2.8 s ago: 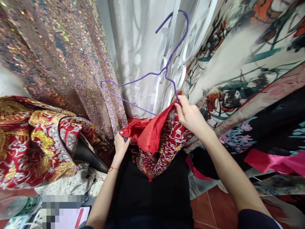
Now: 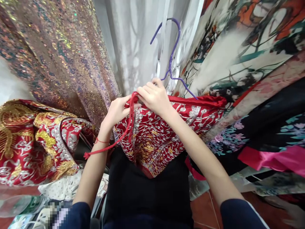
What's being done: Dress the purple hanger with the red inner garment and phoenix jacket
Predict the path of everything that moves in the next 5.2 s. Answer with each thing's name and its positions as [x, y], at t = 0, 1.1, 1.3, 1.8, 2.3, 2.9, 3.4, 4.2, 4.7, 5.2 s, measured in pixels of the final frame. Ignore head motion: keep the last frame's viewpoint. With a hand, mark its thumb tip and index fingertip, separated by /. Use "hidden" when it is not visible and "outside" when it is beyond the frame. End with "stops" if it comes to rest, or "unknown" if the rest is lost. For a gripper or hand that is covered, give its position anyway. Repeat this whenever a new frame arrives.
red embroidered drawstring skirt: [160, 130] [165, 128] [166, 127] [164, 128] [164, 128] [165, 128] [165, 126] [164, 128] stops
left hand: [138, 106]/[136, 104] [133, 111]/[134, 113] [133, 111]/[134, 113] [132, 111]/[134, 112] [133, 111]/[134, 113] [134, 111]/[134, 113] [135, 111]/[136, 112] [135, 108]/[136, 107] [128, 141]/[127, 139] [133, 142]/[136, 137]
right hand: [138, 93]/[134, 94] [134, 137]/[135, 137] [134, 138]/[134, 138] [133, 138]/[133, 141] [134, 139]/[133, 141] [134, 138]/[135, 139] [136, 138]/[136, 141] [132, 130]/[133, 134] [129, 134]/[130, 136] [129, 126]/[130, 130]

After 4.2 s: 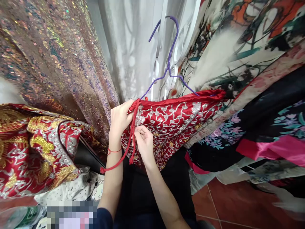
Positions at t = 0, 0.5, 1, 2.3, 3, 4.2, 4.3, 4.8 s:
red embroidered drawstring skirt: [166, 126] [164, 126] [163, 126] [160, 129] [153, 127] [163, 145] [163, 145] [163, 148]
left hand: [135, 107]/[136, 107] [129, 141]/[128, 140] [134, 142]/[136, 137] [122, 98]/[123, 103] [103, 93]/[109, 98] [118, 119]/[115, 111] [118, 125]/[112, 114] [137, 164]/[138, 155]
right hand: [134, 130]/[135, 134] [130, 134]/[131, 136] [131, 126]/[132, 130] [219, 99]/[213, 101] [215, 80]/[206, 87] [128, 147]/[131, 150] [130, 152]/[130, 154] [135, 169]/[129, 168]

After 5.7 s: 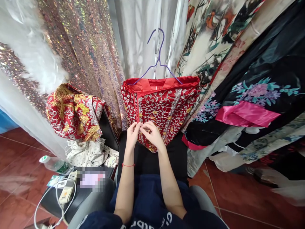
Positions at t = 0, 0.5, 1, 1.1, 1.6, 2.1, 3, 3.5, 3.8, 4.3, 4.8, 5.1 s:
left hand: [142, 123]/[143, 125] [141, 125]/[141, 123] [135, 123]/[138, 122] [138, 124]/[140, 123] [138, 123]/[139, 123] [138, 123]/[141, 121] [137, 123]/[137, 123] [137, 123]/[135, 122] [137, 124]/[139, 123] [122, 122]/[126, 123] [118, 98]/[125, 99] [127, 104]/[121, 98]
right hand: [141, 128]/[141, 130] [144, 125]/[145, 127] [146, 124]/[141, 123] [145, 121]/[140, 122] [140, 123]/[140, 124] [137, 127]/[136, 129] [136, 126]/[136, 125] [139, 125]/[138, 123] [140, 124]/[139, 121] [144, 122]/[146, 121] [148, 108]/[148, 115] [150, 97]/[154, 96]

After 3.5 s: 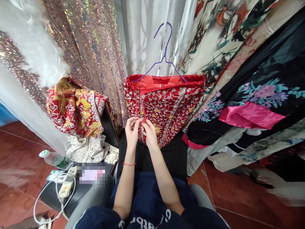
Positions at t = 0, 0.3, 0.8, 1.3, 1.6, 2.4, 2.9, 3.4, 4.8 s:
left hand: [139, 121]/[137, 119] [139, 121]/[141, 120] [124, 118]/[128, 120] [120, 95]/[127, 96] [129, 101]/[124, 95] [139, 102]/[138, 100] [140, 102]/[140, 105] [131, 92]/[129, 93] [134, 91]/[136, 96]
right hand: [141, 122]/[140, 121] [143, 121]/[141, 119] [147, 119]/[148, 119] [151, 105]/[150, 113] [154, 95]/[157, 93] [139, 106]/[139, 103] [141, 101]/[144, 103] [147, 95]/[148, 93] [139, 96]/[139, 98]

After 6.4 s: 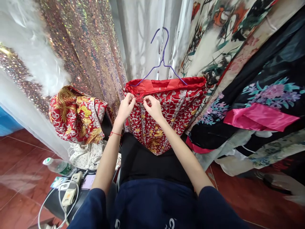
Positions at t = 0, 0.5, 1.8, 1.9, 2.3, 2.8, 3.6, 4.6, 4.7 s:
right hand: [144, 102]/[142, 101] [145, 106]/[144, 106] [142, 98]/[143, 99] [143, 97]/[144, 98] [148, 97]/[149, 101] [153, 96]/[152, 98] [189, 83]/[191, 84] [154, 86]/[151, 84] [152, 84]/[149, 84]

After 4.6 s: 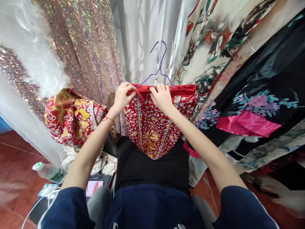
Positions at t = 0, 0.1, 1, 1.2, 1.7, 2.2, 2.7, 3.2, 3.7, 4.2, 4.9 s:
red and gold phoenix jacket: [74, 118] [74, 118] [74, 118] [74, 118] [74, 118] [70, 120] [60, 120] [111, 116] [116, 112] [116, 112] [130, 112]
left hand: [136, 93]/[137, 93] [134, 97]/[137, 98] [133, 93]/[133, 96] [133, 95]/[133, 95] [132, 98]/[133, 97] [107, 118]/[93, 108] [93, 115]/[93, 111] [85, 84]/[89, 86] [104, 70]/[102, 73] [121, 71]/[117, 76] [125, 99]/[119, 99]
right hand: [153, 92]/[150, 90] [151, 90]/[148, 90] [134, 93]/[137, 96] [138, 95]/[137, 95] [134, 95]/[137, 100] [134, 100]/[134, 96] [99, 114]/[93, 103] [113, 99]/[114, 97] [127, 82]/[127, 82] [121, 90]/[125, 78] [144, 79]/[141, 79]

